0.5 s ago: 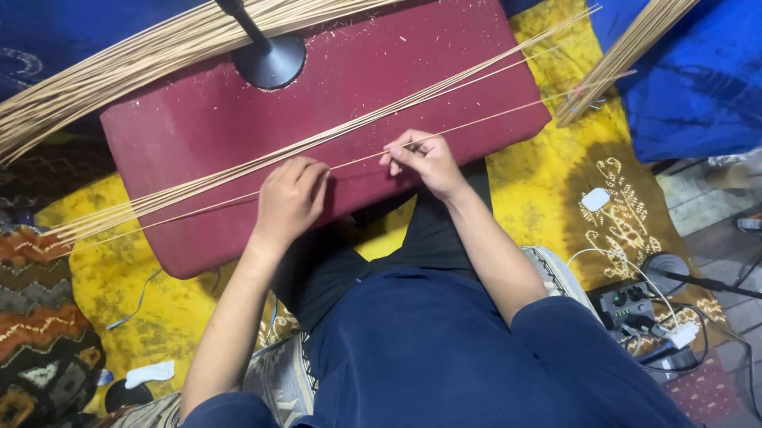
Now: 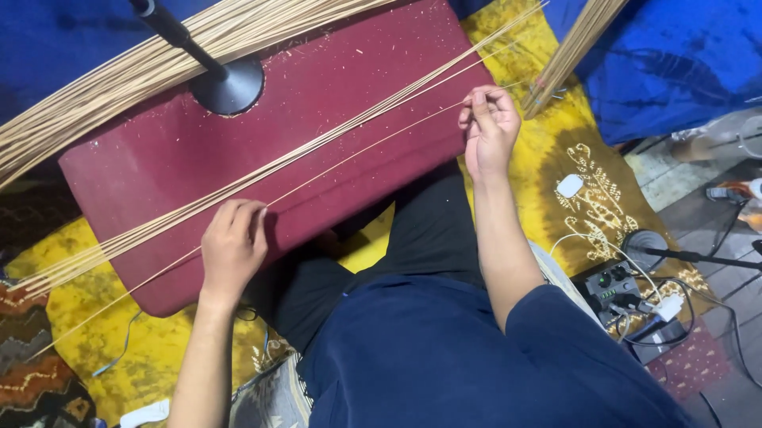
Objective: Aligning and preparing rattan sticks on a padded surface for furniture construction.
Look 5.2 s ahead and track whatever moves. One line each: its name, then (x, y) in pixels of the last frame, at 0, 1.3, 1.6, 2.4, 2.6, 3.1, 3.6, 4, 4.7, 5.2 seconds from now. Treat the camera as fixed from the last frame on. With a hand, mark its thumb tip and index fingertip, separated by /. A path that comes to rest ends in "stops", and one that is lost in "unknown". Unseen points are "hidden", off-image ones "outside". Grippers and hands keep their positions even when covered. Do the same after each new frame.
single thin rattan stick: (272, 203) (266, 219) (329, 193) (355, 184) (361, 183) (356, 183) (367, 173) (361, 167) (362, 157) (403, 127)
left hand: (260, 211)/(263, 208) (395, 170)/(399, 169) (387, 165)/(391, 166) (393, 167)/(397, 166) (380, 173)/(384, 172) (358, 179)/(359, 177) (345, 181)/(346, 177) (327, 179)/(328, 175) (270, 202)/(268, 201) (262, 211)/(262, 212)
right hand: (480, 90)/(477, 91) (431, 156)/(441, 154) (533, 102)/(535, 108) (484, 128)/(484, 134) (502, 115)/(500, 124) (493, 109)/(493, 120) (462, 117)/(461, 126) (395, 143)/(400, 148) (478, 96)/(482, 101) (415, 116)/(418, 125)

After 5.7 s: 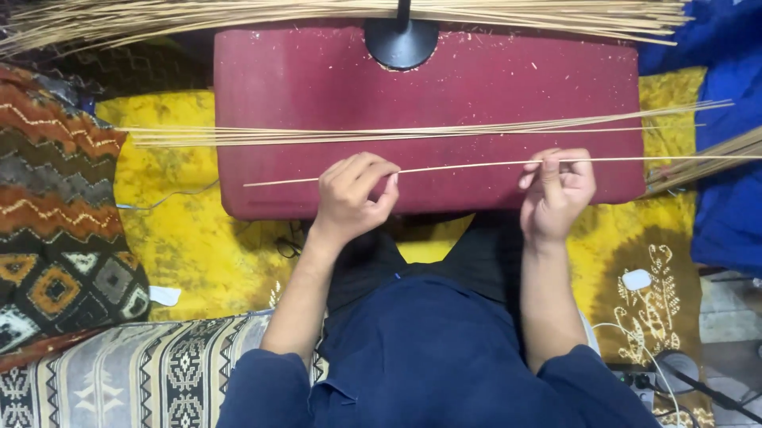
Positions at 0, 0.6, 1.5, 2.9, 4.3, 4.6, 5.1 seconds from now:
single thin rattan stick: (566, 160) (547, 158) (515, 147) hidden hidden hidden hidden
small bunch of rattan sticks: (423, 132) (423, 132) (423, 132) (423, 132) (413, 140) (401, 138) (390, 134)
left hand: (392, 171)/(397, 172) (325, 169)/(329, 164) (361, 159)/(365, 156) (267, 143)/(262, 125) (348, 145)/(333, 143) (321, 144)/(301, 149) (316, 142)/(296, 147)
right hand: (556, 154)/(554, 161) (559, 153)/(561, 158) (537, 141)/(537, 146) (638, 136)/(702, 137) (498, 143)/(483, 134) (504, 134)/(517, 137) (488, 137)/(519, 142)

